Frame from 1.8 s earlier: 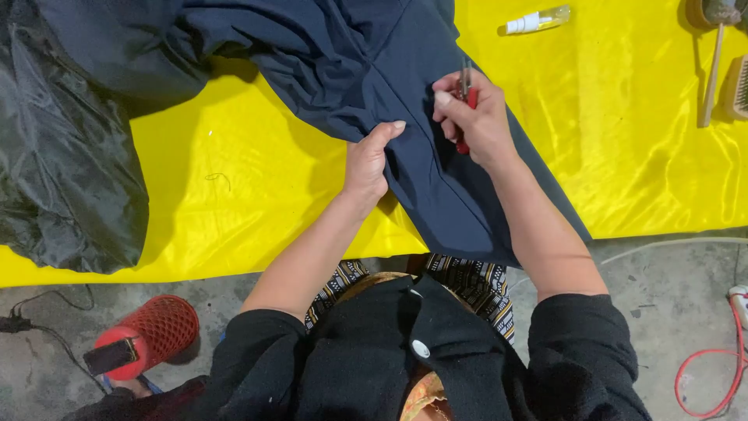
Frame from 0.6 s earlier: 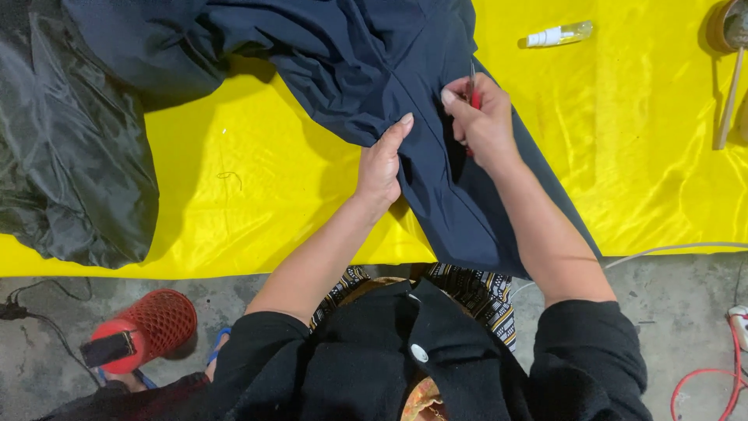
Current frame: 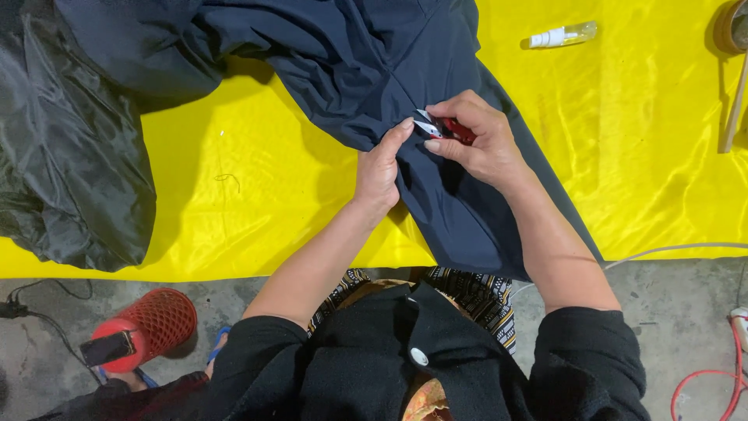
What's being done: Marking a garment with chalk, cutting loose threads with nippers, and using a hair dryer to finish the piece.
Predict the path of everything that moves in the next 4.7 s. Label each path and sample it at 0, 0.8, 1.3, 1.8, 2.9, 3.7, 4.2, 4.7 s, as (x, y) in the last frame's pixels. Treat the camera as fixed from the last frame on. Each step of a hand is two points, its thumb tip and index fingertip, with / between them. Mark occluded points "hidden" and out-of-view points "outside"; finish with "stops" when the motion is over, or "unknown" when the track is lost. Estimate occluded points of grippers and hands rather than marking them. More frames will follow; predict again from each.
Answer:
navy blue jacket: (360, 75) (360, 72) (357, 70) (356, 69) (344, 59) stops
red-handled thread nippers: (445, 127) (449, 125) (475, 99) (462, 107) (440, 88) (434, 95) (429, 105) (432, 101)
left hand: (411, 124)/(393, 109) (411, 123)/(395, 106) (409, 118)/(396, 104) (402, 114)/(409, 108) (387, 111)/(376, 101) (395, 104)/(380, 93) stops
right hand: (426, 141)/(428, 111) (430, 134)/(431, 110) (443, 92)/(453, 104) (430, 101)/(438, 89) (410, 86)/(419, 91) (407, 114)/(422, 61) (410, 118)/(407, 93) (418, 113)/(413, 93)

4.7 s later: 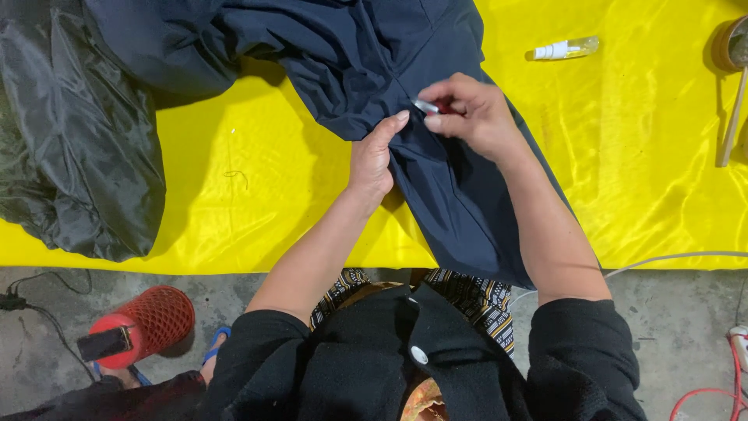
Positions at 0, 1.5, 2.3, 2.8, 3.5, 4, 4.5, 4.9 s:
red-handled thread nippers: (439, 108) (439, 102) (430, 104) (437, 105) (421, 97) (428, 86) (422, 78) (435, 72)
left hand: (404, 112)/(391, 99) (390, 98)/(394, 95) (386, 98)/(387, 91) (383, 82)/(393, 82) (385, 88)/(388, 95) (387, 90)/(384, 89) (385, 92)/(392, 96) (384, 89)/(382, 89)
right hand: (426, 119)/(421, 100) (408, 100)/(417, 86) (410, 110)/(414, 87) (403, 110)/(411, 82) (399, 103)/(403, 77) (415, 90)/(410, 70) (389, 76)/(414, 73) (404, 69)/(417, 56)

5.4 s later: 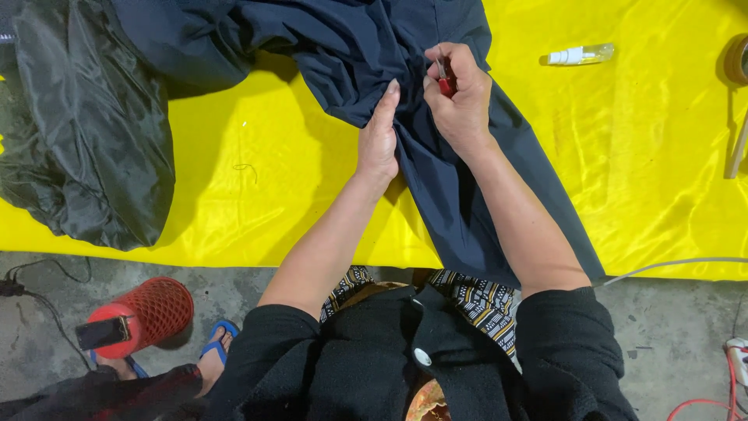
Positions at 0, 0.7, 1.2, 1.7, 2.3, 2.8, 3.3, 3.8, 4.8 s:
red-handled thread nippers: (444, 82) (438, 88) (467, 66) (459, 72) (460, 71) (437, 94) (437, 85) (473, 65) (479, 60)
left hand: (396, 84)/(389, 83) (398, 87)/(377, 83) (396, 87)/(393, 82) (391, 88)/(397, 87) (401, 84)/(401, 83) (399, 86)/(403, 85) (401, 87)/(391, 75) (401, 87)/(395, 79) (419, 110)/(405, 88)
right hand: (425, 72)/(428, 59) (425, 77)/(424, 62) (437, 64)/(441, 51) (430, 69)/(435, 63) (427, 68)/(433, 65) (417, 101)/(416, 78) (424, 94)/(420, 74) (442, 52)/(448, 65) (441, 65)/(452, 54)

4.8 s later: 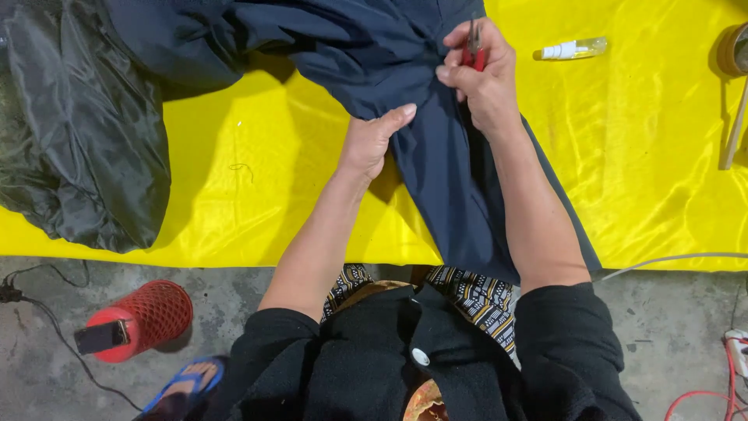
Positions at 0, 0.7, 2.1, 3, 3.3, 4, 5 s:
navy blue jacket: (368, 53) (374, 51) (375, 70) (380, 71) (378, 69) (381, 65) (386, 53)
red-handled thread nippers: (473, 55) (473, 107) (502, 127) (473, 151) (475, 149) (508, 145) (499, 49)
left hand: (414, 106)/(401, 84) (368, 78)/(403, 72) (448, 132)/(424, 107) (443, 153)/(426, 112) (443, 152)/(427, 110) (437, 115)/(414, 100) (433, 107)/(410, 98)
right hand: (436, 61)/(447, 49) (438, 110)/(468, 110) (465, 130)/(478, 117) (459, 159)/(462, 130) (461, 155)/(463, 128) (481, 150)/(504, 123) (463, 43)/(472, 54)

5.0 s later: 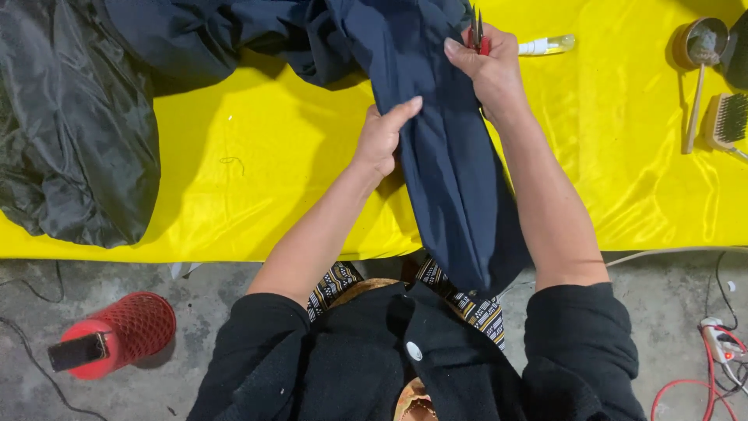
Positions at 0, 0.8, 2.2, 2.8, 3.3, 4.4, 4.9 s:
red-handled thread nippers: (478, 42) (479, 116) (466, 123) (488, 105) (494, 91) (474, 80) (461, 106)
left hand: (420, 94)/(397, 92) (412, 92)/(385, 92) (421, 112)/(414, 101) (413, 97)/(396, 90) (415, 92)/(408, 79) (422, 96)/(418, 86) (416, 96)/(419, 90)
right hand: (445, 38)/(453, 48) (460, 95)/(447, 80) (434, 120)/(442, 96) (459, 89)/(472, 83) (467, 86)/(466, 89) (445, 76)/(452, 82) (429, 100)/(448, 103)

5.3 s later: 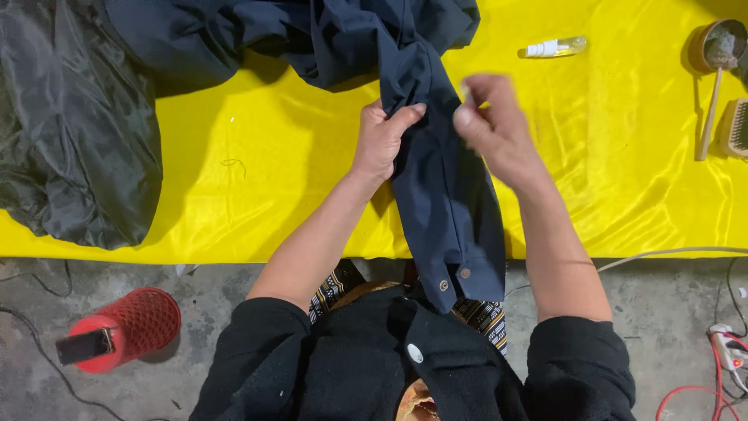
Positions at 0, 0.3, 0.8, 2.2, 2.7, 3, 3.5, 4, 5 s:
red-handled thread nippers: (475, 110) (448, 132) (450, 127) (520, 110) (486, 131) (463, 142) (458, 136) (470, 126) (479, 117)
left hand: (421, 102)/(419, 100) (421, 111)/(419, 103) (422, 114)/(421, 100) (421, 133)/(414, 117) (419, 132)/(417, 119) (420, 130)/(417, 115) (420, 127)/(417, 110) (422, 120)/(417, 104) (426, 117)/(412, 102)
right hand: (449, 113)/(461, 88) (435, 135)/(438, 110) (444, 127)/(442, 110) (512, 100)/(510, 104) (455, 122)/(457, 125) (447, 125)/(451, 133) (445, 115)/(447, 128) (434, 121)/(444, 121) (445, 110)/(448, 116)

